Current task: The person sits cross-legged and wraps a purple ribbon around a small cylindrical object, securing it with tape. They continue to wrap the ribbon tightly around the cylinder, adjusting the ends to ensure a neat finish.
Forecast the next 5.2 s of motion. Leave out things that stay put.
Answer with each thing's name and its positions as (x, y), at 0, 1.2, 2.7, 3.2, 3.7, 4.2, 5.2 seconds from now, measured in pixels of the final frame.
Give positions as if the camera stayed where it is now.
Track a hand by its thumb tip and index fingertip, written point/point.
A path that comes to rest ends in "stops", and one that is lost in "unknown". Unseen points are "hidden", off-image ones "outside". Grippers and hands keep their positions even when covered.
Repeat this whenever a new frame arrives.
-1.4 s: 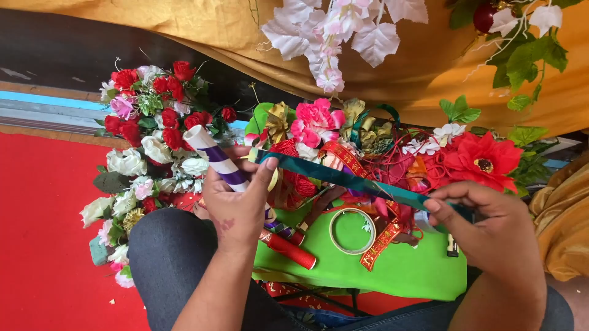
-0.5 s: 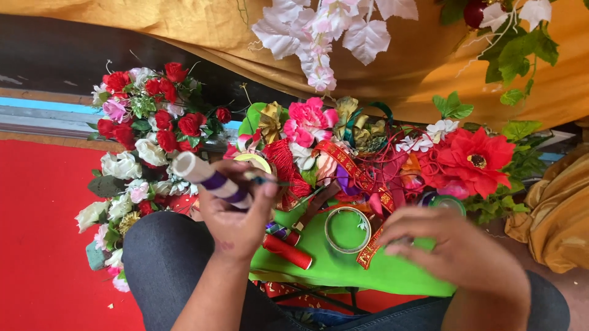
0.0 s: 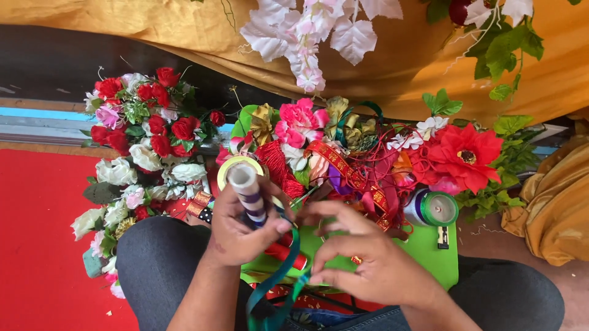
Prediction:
white tube with purple spiral stripes: (252, 199) (254, 187) (254, 188) (281, 192) (330, 217) (329, 212) (328, 218)
teal ribbon strip: (271, 285) (428, 183) (292, 191) (321, 187) (350, 187) (360, 211) (362, 223)
left hand: (290, 222)/(278, 195) (251, 190)/(275, 172) (275, 185)/(273, 182) (316, 204)/(300, 197) (353, 240)/(344, 214) (326, 212)/(343, 201) (326, 211)/(341, 221)
right hand: (309, 279)/(313, 276) (450, 181)/(466, 171) (425, 198)/(425, 189) (380, 266)/(360, 249) (359, 197)/(359, 182) (376, 205)/(372, 187) (347, 220)/(351, 214)

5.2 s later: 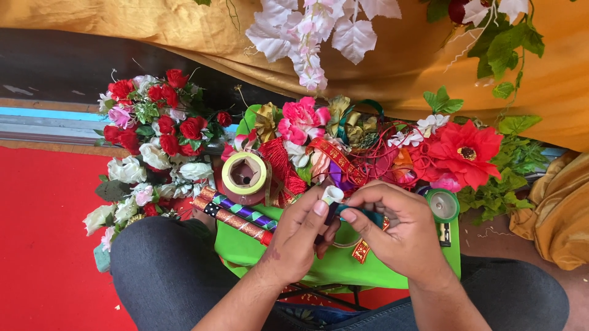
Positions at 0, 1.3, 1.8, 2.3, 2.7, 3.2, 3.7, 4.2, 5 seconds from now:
white tube with purple spiral stripes: (327, 210) (291, 223) (285, 214) (276, 200) (225, 179) (220, 176) (244, 179) (281, 176) (278, 174)
teal ribbon strip: (359, 214) (335, 190) (323, 193) (365, 171) (300, 169) (271, 147) (306, 172) stops
dark red ribbon: (381, 165) (381, 165) (381, 165) (381, 165) (381, 165) (381, 165) (381, 165) (381, 165) (403, 177)
left hand: (324, 203)/(340, 214) (271, 169)/(288, 214) (266, 174)/(284, 182) (268, 178)/(276, 162) (214, 161)/(215, 149) (205, 160)/(210, 144) (227, 161)/(236, 147) (288, 182)/(275, 160) (284, 180)/(275, 163)
right hand: (344, 212)/(349, 206) (350, 199)/(354, 192) (342, 211)/(347, 206) (372, 184)/(371, 181) (294, 166)/(310, 152) (276, 166)/(269, 158) (336, 213)/(326, 204) (435, 187)/(430, 174) (409, 194)/(412, 186)

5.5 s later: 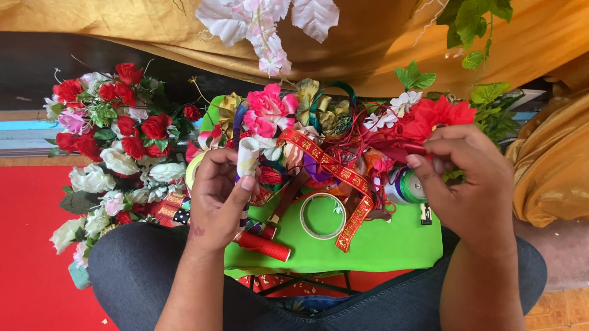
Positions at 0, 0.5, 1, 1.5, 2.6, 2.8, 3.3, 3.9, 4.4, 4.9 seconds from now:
white tube with purple spiral stripes: (246, 173) (246, 173) (248, 173) (248, 172) (284, 193) (291, 198) (218, 189) (140, 203) (178, 203) (174, 193)
purple ribbon strip: (315, 168) (315, 168) (312, 166) (364, 153) (337, 184) (319, 196) (245, 196) (196, 195) (208, 226) (247, 194)
dark red ribbon: (394, 147) (370, 174) (363, 156) stops
brown ribbon: (290, 192) (290, 192) (290, 192) (329, 183) hidden hidden hidden (364, 155) (355, 161) (341, 170)
left hand: (251, 177)/(242, 160) (250, 176)/(243, 160) (248, 179)/(242, 159) (248, 177)/(244, 159) (320, 212)/(308, 178) (315, 207)/(313, 188) (243, 177)/(230, 177) (144, 189)/(141, 185) (187, 192)/(183, 185) (185, 174)/(182, 178)
right hand: (412, 155)/(423, 155) (392, 163)/(390, 155) (327, 181)/(325, 178) (386, 152)/(388, 145) (344, 201)/(356, 179) (322, 208)/(335, 201) (332, 186)/(322, 173) (370, 148)/(369, 137) (332, 182)/(330, 167) (314, 217)/(306, 206)

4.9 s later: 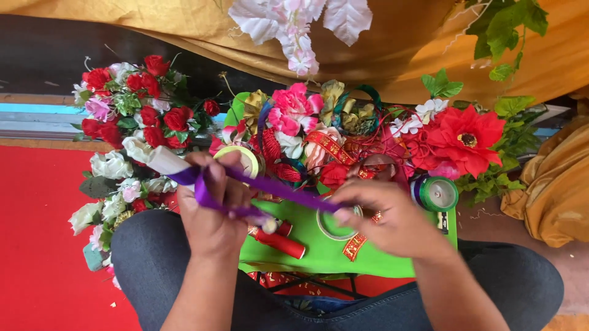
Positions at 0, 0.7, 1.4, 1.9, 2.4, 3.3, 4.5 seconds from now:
white tube with purple spiral stripes: (202, 182) (222, 184) (286, 188) (300, 201) (299, 205) (310, 202) (322, 217)
purple ribbon strip: (271, 188) (368, 145) (359, 220) (341, 214) (336, 211) (343, 211) (344, 221)
left hand: (214, 165)/(210, 168) (226, 154)/(231, 157) (318, 194)/(315, 192) (334, 205)/(334, 194) (332, 199)/(332, 197) (333, 208)/(343, 194) (330, 219)/(343, 204)
right hand: (335, 217)/(327, 205) (495, 130)/(522, 120) (390, 194)/(400, 172) (341, 207)/(340, 199) (341, 207)/(335, 195) (357, 202)/(352, 201) (354, 201)/(356, 203)

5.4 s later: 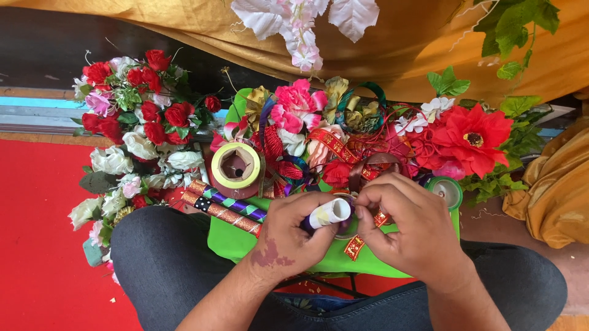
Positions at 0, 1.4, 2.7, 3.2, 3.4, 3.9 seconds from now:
white tube with purple spiral stripes: (324, 216) (317, 208) (318, 207) (318, 209) (317, 207) (314, 206)
left hand: (331, 219)/(345, 206) (339, 209)/(323, 226) (340, 213)/(325, 224) (344, 212)/(327, 223) (344, 208)/(326, 223) (336, 211)/(317, 226)
right hand: (362, 207)/(364, 205) (363, 206)/(363, 207) (353, 207)/(354, 210) (355, 205)/(355, 208) (353, 205)/(355, 208) (354, 202)/(353, 202)

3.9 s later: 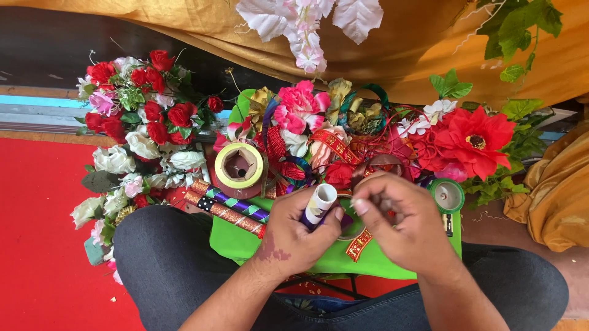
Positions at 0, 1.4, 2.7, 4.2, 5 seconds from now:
white tube with purple spiral stripes: (317, 207) (300, 212) (320, 205) (268, 184) (310, 202)
purple ribbon strip: (344, 219) (325, 225) (361, 204) (361, 231) (361, 231)
thin yellow tape roll: (345, 218) (345, 218) (345, 218) (342, 216) (341, 179)
left hand: (338, 212)/(320, 227) (320, 199)/(339, 182) (350, 211)/(344, 210) (263, 160)/(285, 160) (349, 223)/(341, 204)
right hand: (357, 203)/(356, 203) outside/(357, 310) (355, 213)/(352, 182) (328, 255)/(338, 237) (357, 211)/(357, 188)

